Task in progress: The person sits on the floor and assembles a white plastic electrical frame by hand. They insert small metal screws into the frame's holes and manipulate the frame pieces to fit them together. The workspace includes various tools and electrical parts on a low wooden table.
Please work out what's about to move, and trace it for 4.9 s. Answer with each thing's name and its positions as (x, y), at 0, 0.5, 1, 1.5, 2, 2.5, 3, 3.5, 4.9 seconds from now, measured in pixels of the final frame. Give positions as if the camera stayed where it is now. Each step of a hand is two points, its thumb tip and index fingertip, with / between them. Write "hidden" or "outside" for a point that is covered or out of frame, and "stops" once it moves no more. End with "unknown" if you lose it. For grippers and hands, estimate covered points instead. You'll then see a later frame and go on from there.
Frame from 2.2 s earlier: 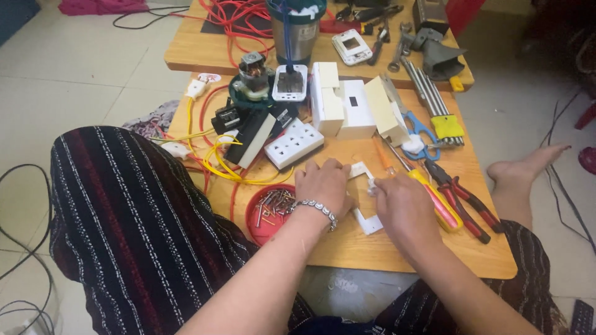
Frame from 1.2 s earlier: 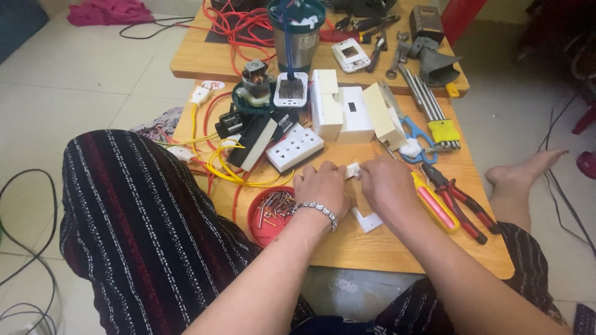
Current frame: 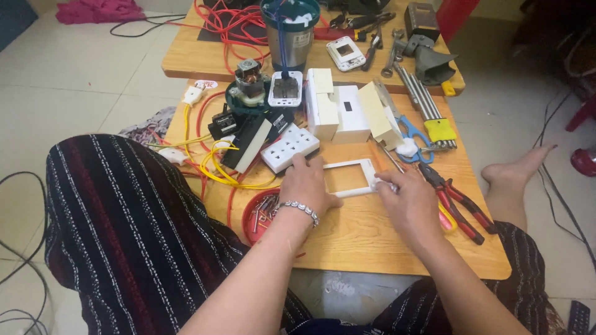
small white wiping wad: (378, 184) (364, 187) (351, 189) (360, 189) (357, 189) hidden hidden hidden hidden
left hand: (340, 204)/(316, 164) (336, 202)/(320, 165) (337, 199)/(320, 164) (337, 201)/(320, 163) (328, 206)/(324, 163) (322, 198)/(325, 167) (324, 203)/(324, 169) (318, 198)/(318, 165) (312, 185)/(315, 166)
right hand: (379, 189)/(376, 179) (363, 193)/(363, 187) (357, 185)/(354, 190) (350, 190)/(353, 185) (358, 192)/(356, 187) (330, 197)/(328, 194) (325, 183)/(323, 177) (324, 189)/(321, 186) (316, 172)/(315, 170)

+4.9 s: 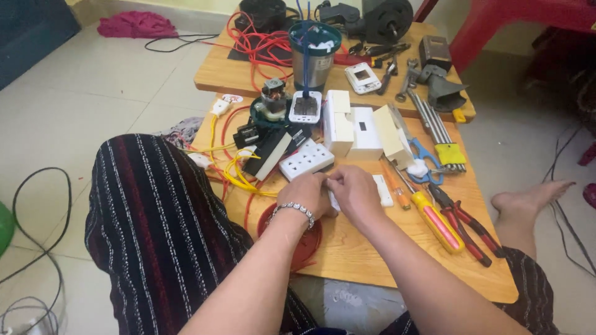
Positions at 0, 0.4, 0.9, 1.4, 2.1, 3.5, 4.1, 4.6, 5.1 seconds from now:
small white wiping wad: hidden (334, 200) (332, 190) (330, 181) hidden (327, 181) hidden hidden hidden
left hand: (326, 197)/(329, 179) (333, 207)/(328, 178) (325, 198)/(327, 177) (333, 211)/(324, 178) (336, 210)/(324, 179) (327, 190)/(323, 179) (326, 194)/(321, 177) (335, 204)/(323, 180) (332, 204)/(324, 178)
right hand: (330, 184)/(328, 183) (337, 202)/(336, 200) (328, 181)/(330, 179) (338, 186)/(332, 177) (335, 178)/(333, 176) (332, 186)/(333, 188) (332, 194)/(331, 195) (327, 178)/(325, 180) (335, 194)/(331, 195)

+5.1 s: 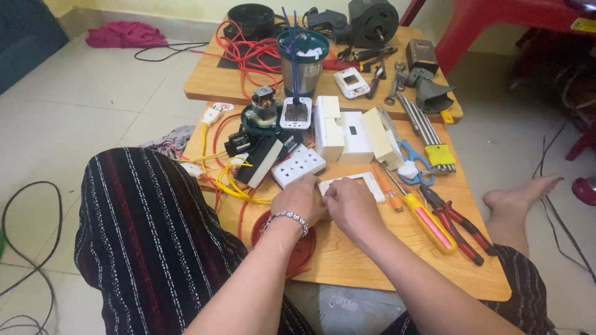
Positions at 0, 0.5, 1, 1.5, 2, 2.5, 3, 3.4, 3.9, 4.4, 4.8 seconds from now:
small white wiping wad: hidden (322, 187) hidden hidden hidden hidden hidden (332, 206) (336, 206) (369, 196) (348, 216)
left hand: (326, 210)/(318, 183) (325, 204)/(318, 186) (320, 205)/(318, 180) (323, 205)/(320, 182) (324, 203)/(320, 184) (321, 209)/(316, 181) (323, 199)/(318, 185) (332, 215)/(318, 182) (330, 214)/(318, 179) (345, 224)/(317, 190) (347, 225)/(337, 186)
right hand: (329, 199)/(325, 200) (327, 193)/(325, 195) (328, 195)/(325, 197) (330, 200)/(326, 203) (331, 192)/(328, 200) (329, 203)/(325, 203) (323, 186)/(320, 187) (335, 202)/(334, 203) (339, 208)/(338, 207) (370, 199)/(372, 197) (353, 217)/(351, 215)

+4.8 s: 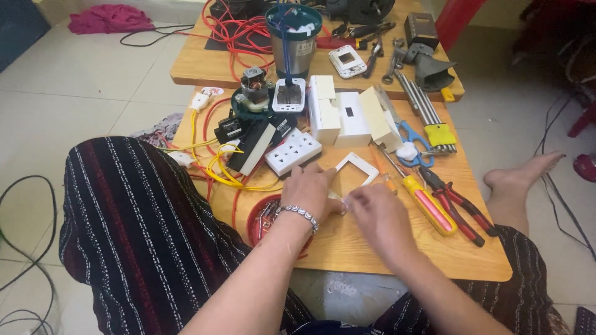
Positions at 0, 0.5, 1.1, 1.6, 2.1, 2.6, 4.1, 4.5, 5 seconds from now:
white rectangular plastic frame: (350, 180) (346, 183) (341, 189) stops
small white wiping wad: (345, 202) (364, 176) (376, 185) (362, 189) (356, 171) (353, 176) (356, 166) (359, 168) (360, 184)
left hand: (344, 210)/(333, 172) (337, 208)/(330, 172) (350, 201)/(340, 170) (353, 202)/(343, 170) (349, 201)/(341, 170) (352, 201)/(340, 170) (349, 198)/(338, 168) (345, 201)/(339, 167) (345, 202)/(338, 168)
right hand: (350, 202)/(348, 200) (366, 178)/(369, 177) (381, 182)/(383, 176) (369, 196)/(361, 187) (360, 175)/(360, 169) (357, 182)/(356, 179) (358, 173)/(363, 171) (363, 171)/(364, 173) (364, 187)/(367, 192)

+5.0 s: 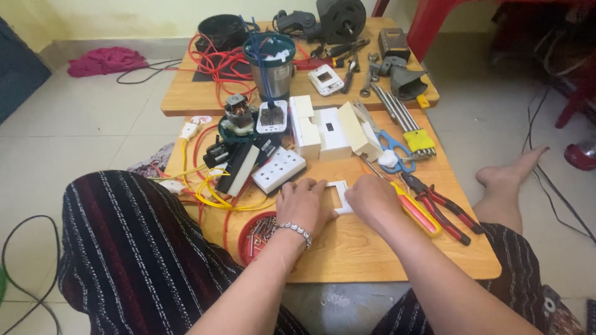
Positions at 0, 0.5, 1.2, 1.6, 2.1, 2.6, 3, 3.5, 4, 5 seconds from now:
white rectangular plastic frame: (326, 199) (327, 198) (327, 198) (326, 197) (325, 194) (340, 208) (336, 209) (341, 183) stops
small white wiping wad: (347, 194) (350, 209) (349, 208) (351, 202) (354, 193) (357, 184) (352, 181) (361, 169) stops
left hand: (334, 213)/(325, 181) (334, 211)/(324, 180) (335, 211)/(325, 180) (335, 209)/(325, 179) (333, 206)/(322, 173) (323, 202)/(314, 189) (319, 195)/(311, 186) (325, 187)/(324, 177) (325, 192)/(321, 183) (326, 191)/(322, 187)
right hand: (351, 197)/(355, 202) (352, 206)/(366, 210) (356, 207)/(369, 208) (351, 191)/(355, 196) (351, 180)/(357, 184) (351, 188)/(350, 182) (349, 189)/(349, 177) (353, 171)/(354, 165) (350, 168)/(348, 166) (353, 167)/(356, 165)

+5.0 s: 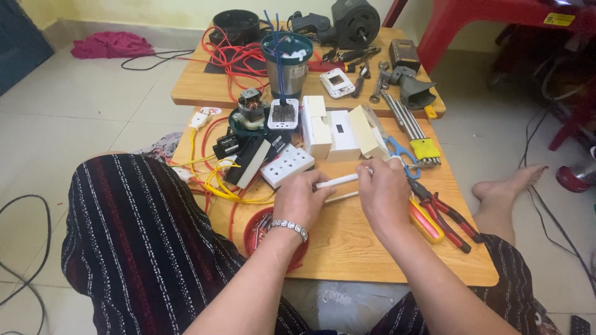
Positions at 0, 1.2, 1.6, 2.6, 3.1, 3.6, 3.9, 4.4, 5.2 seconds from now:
small white wiping wad: (367, 171) (361, 168) (366, 173) (329, 183) (354, 170) (365, 165) (328, 180) (327, 179) (335, 172)
right hand: (359, 169)/(362, 168) (356, 176)/(358, 168) (366, 173)/(365, 164) (327, 187)/(327, 179) (356, 176)/(356, 170) (367, 171)/(367, 164) (332, 188)/(330, 179) (329, 190)/(329, 182) (338, 179)/(337, 170)

